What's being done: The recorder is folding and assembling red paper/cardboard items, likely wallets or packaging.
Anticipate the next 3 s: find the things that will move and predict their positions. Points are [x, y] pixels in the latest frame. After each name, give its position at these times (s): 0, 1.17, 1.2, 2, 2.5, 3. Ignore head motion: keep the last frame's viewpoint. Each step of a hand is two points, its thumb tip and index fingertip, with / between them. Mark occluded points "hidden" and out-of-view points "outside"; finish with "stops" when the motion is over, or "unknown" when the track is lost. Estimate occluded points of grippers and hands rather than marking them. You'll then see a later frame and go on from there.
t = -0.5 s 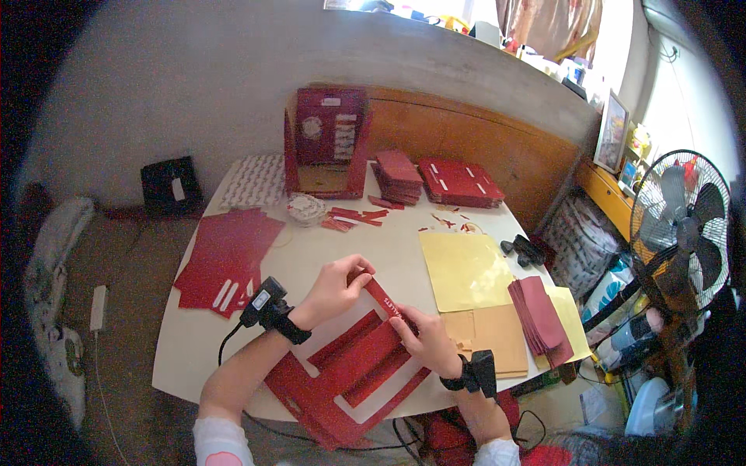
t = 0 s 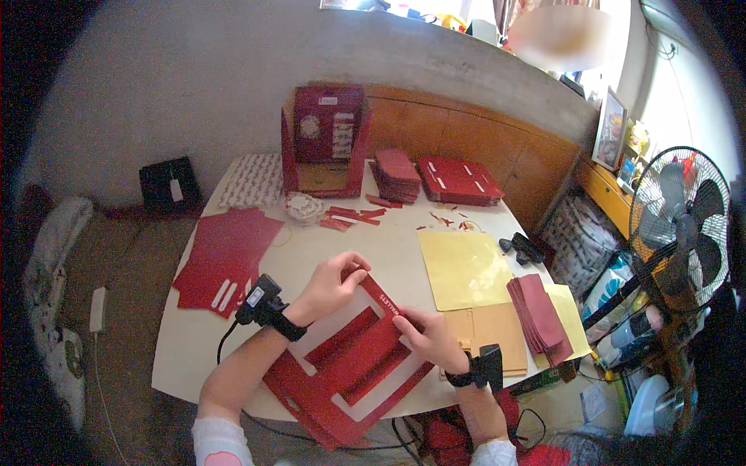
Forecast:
red money wallet packaging sleeve: [352, 361] [337, 337] [337, 337] [333, 321] stops
left hand: [363, 271]/[366, 267] [339, 246]/[338, 243] [337, 245]/[337, 242] [319, 231]/[324, 229] [323, 236]/[330, 234] [324, 237]/[331, 234]
right hand: [396, 321]/[393, 312] [408, 314]/[400, 314] [407, 314]/[400, 314] [431, 299]/[418, 283] [433, 301]/[427, 273] [418, 310]/[442, 285]

